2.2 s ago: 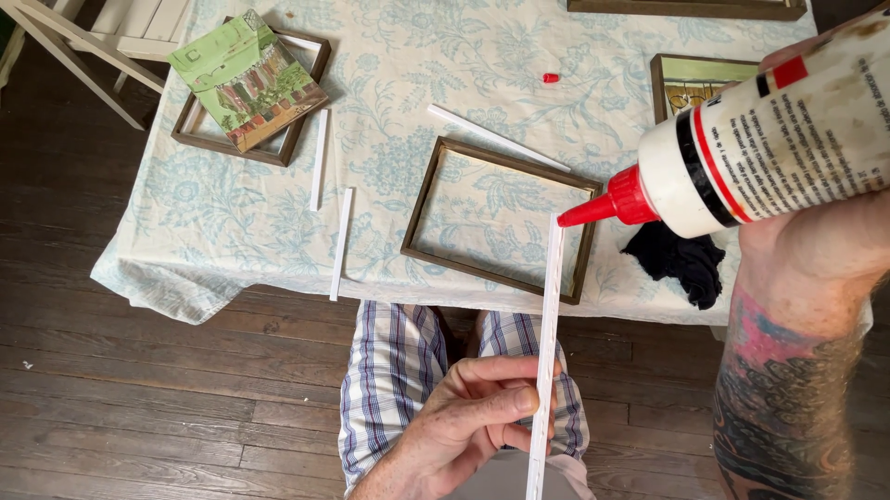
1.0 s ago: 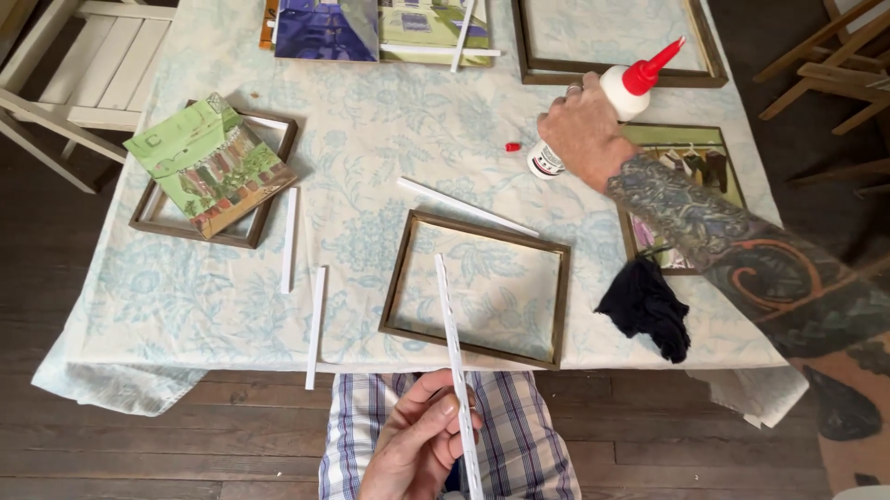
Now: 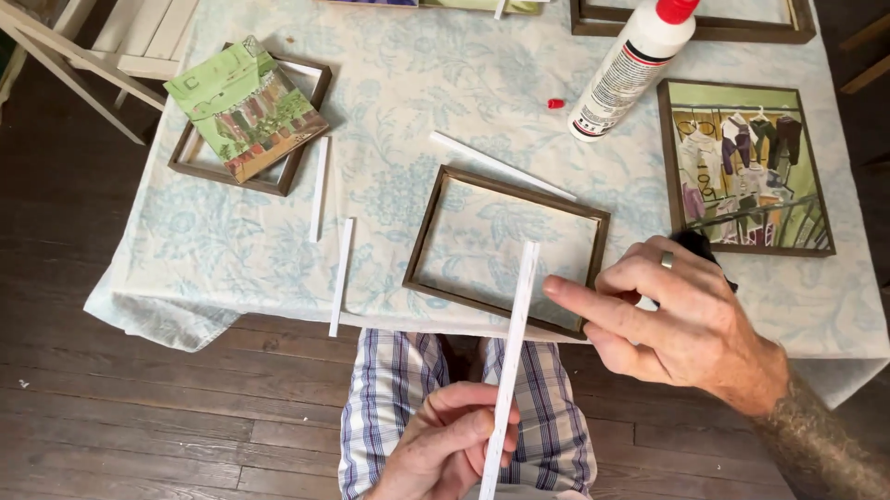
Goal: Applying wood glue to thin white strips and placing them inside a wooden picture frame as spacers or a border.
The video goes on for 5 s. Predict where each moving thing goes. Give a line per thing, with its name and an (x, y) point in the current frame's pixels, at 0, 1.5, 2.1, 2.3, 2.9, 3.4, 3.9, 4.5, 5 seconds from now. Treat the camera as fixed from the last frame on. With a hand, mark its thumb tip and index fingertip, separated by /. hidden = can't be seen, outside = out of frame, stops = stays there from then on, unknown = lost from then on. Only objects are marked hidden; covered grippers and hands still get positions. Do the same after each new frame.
long thin white strip: (509, 375) (522, 386) stops
left hand: (490, 418)/(501, 392) (498, 440)/(513, 415) (500, 444)/(514, 417) (499, 445)/(513, 419) (498, 445)/(513, 418) stops
right hand: (596, 302)/(558, 287) (617, 287)/(587, 266) (605, 300)/(575, 294) (617, 271)/(579, 262) (591, 314)/(562, 294) (617, 260)/(585, 246) (604, 313)/(575, 304) (604, 317)/(562, 315) (601, 325)/(557, 320)

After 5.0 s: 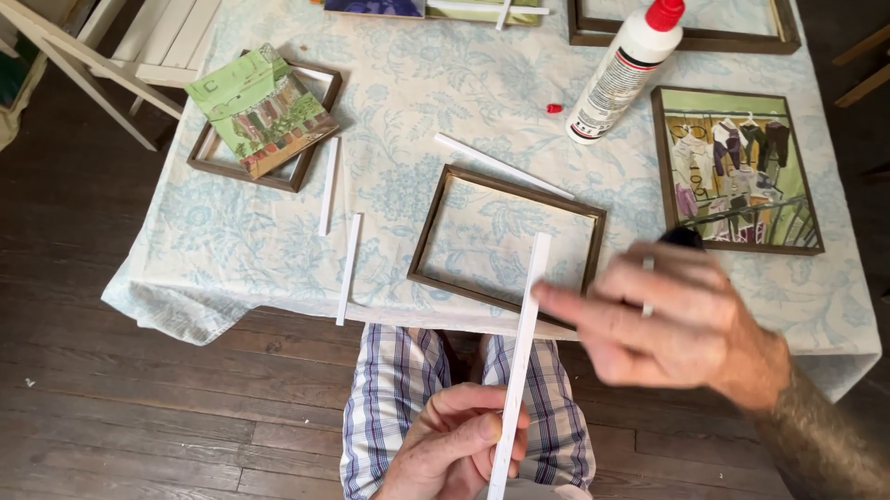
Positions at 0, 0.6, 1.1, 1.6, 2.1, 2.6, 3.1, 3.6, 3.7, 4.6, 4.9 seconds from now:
long thin white strip: (519, 372) (517, 372) (512, 368) (510, 369) (504, 369) (502, 367) (504, 367) (501, 367) stops
left hand: (496, 422)/(510, 394) (496, 418)/(511, 385) (495, 407)/(512, 374) (495, 403)/(508, 367) (490, 401)/(503, 365) (491, 399)/(501, 365) (496, 402)/(502, 369) (493, 404)/(500, 371) (494, 404)/(500, 372) (490, 389)/(495, 353) (490, 385)/(499, 349)
right hand: (594, 304)/(552, 298) (586, 350)/(535, 356) (571, 372)/(525, 360) (573, 411)/(519, 405) (568, 372)/(515, 362) (570, 418)/(512, 409) (568, 423)/(510, 419) (569, 421)/(512, 418) (573, 401)/(518, 395) (564, 458)/(517, 447) (566, 469)/(511, 450)

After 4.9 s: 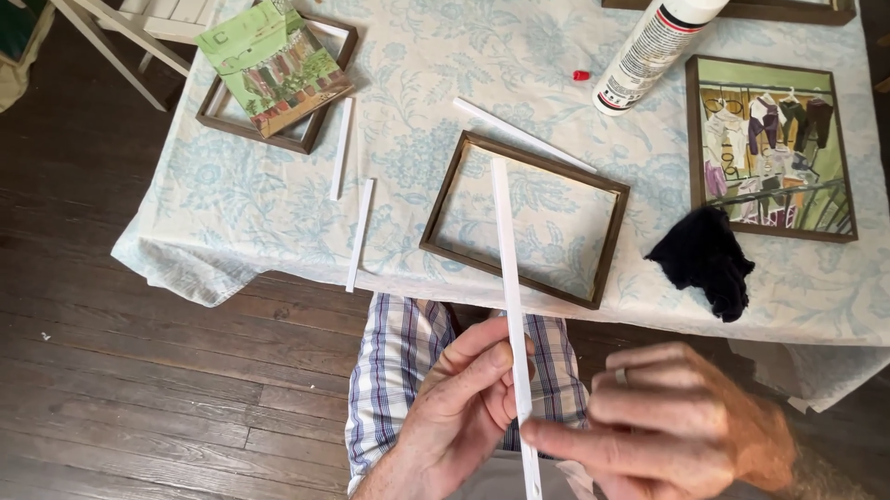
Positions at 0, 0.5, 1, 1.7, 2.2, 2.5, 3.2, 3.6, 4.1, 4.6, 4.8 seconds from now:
long thin white strip: (516, 332) (519, 333) (523, 334) (513, 323) (505, 314) (507, 313) (506, 318) (513, 323) (520, 333) (524, 337) (528, 336)
left hand: (506, 355)/(516, 319) (506, 359)/(515, 322) (509, 361)/(519, 325) (499, 348)/(506, 312) (493, 337)/(501, 302) (494, 336)/(504, 302) (494, 344)/(503, 308) (497, 349)/(508, 313) (504, 362)/(517, 324) (509, 369)/(523, 332) (512, 374)/(525, 337)
right hand: (586, 442)/(529, 420) (572, 435)/(531, 423) (572, 440)/(531, 420) (561, 498)/(528, 455) (560, 470)/(527, 446) (561, 475)/(527, 456) (560, 486)/(524, 475) (570, 496)/(530, 461) (579, 434)/(527, 432) (585, 429)/(528, 416) (592, 409)/(527, 414)

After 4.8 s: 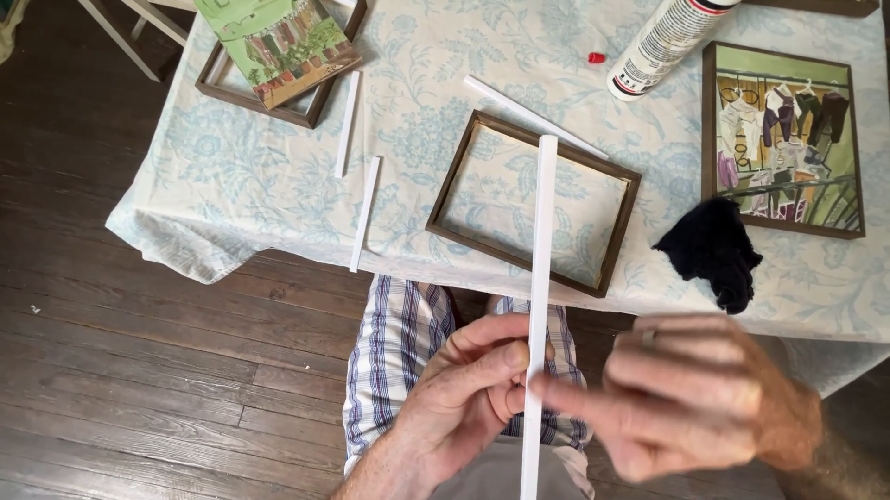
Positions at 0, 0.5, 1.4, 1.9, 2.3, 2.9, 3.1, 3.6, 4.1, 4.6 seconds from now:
long thin white strip: (538, 321) (539, 324) (547, 338) (548, 345) (553, 347) (532, 330) (522, 312) (497, 297) (506, 306) (504, 306)
left hand: (521, 358)/(535, 322) (524, 364)/(536, 331) (528, 381)/(545, 349) (526, 389)/(540, 362) (528, 394)/(541, 367) (517, 366)/(528, 337) (509, 348)/(520, 320) (503, 340)/(509, 318) (506, 341)/(519, 317) (502, 338)/(512, 314)
right hand: (606, 394)/(542, 397) (619, 376)/(547, 368) (631, 307)/(580, 310) (642, 312)/(591, 306) (651, 267)/(611, 258) (650, 303)/(618, 295) (602, 414)/(562, 399) (623, 447)/(568, 393) (667, 436)/(548, 387) (619, 454)/(531, 390)

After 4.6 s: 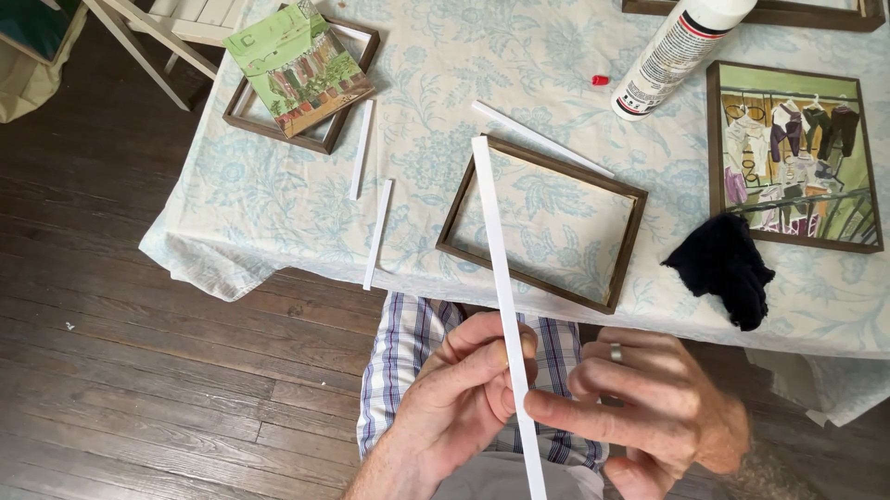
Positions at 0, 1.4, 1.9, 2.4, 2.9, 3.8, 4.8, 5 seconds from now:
long thin white strip: (509, 321) (486, 307) (446, 285) (454, 296) (460, 298) (473, 290) (562, 264) (559, 265)
left hand: (507, 352)/(517, 328) (489, 325)/(498, 298) (475, 323)/(478, 295) (469, 319)/(473, 292) (470, 317)/(476, 292) (483, 311)/(489, 276) (444, 251)/(444, 223) (451, 253)/(456, 201)
right hand: (619, 466)/(534, 402) (683, 432)/(586, 399) (567, 411)/(662, 315) (618, 484)/(584, 382) (649, 464)/(560, 385) (593, 368)/(673, 322) (649, 284)/(700, 240) (639, 282)/(685, 236)

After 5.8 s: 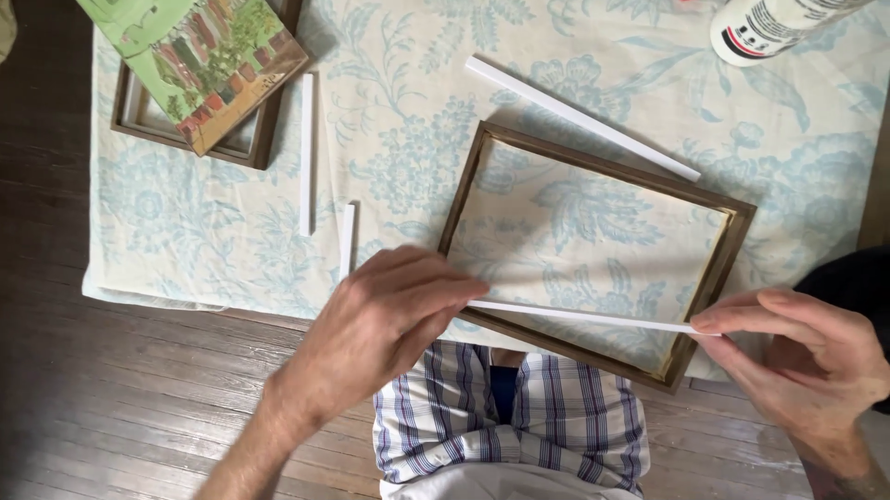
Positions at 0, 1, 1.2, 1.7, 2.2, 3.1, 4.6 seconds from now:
long thin white strip: (584, 317) (585, 315) (585, 319) (579, 319) (571, 326) (558, 345) (559, 346)
left hand: (464, 310)/(485, 295) (504, 298)/(509, 302) (505, 302)/(510, 303) (546, 310)/(545, 313) (574, 329)/(581, 326) (558, 342)/(563, 344) (556, 343)/(559, 345)
right hand: (693, 343)/(765, 280) (691, 341)/(769, 287) (691, 346)/(767, 284) (682, 347)/(745, 290) (701, 369)/(743, 304) (654, 399)/(678, 334) (659, 396)/(664, 341)

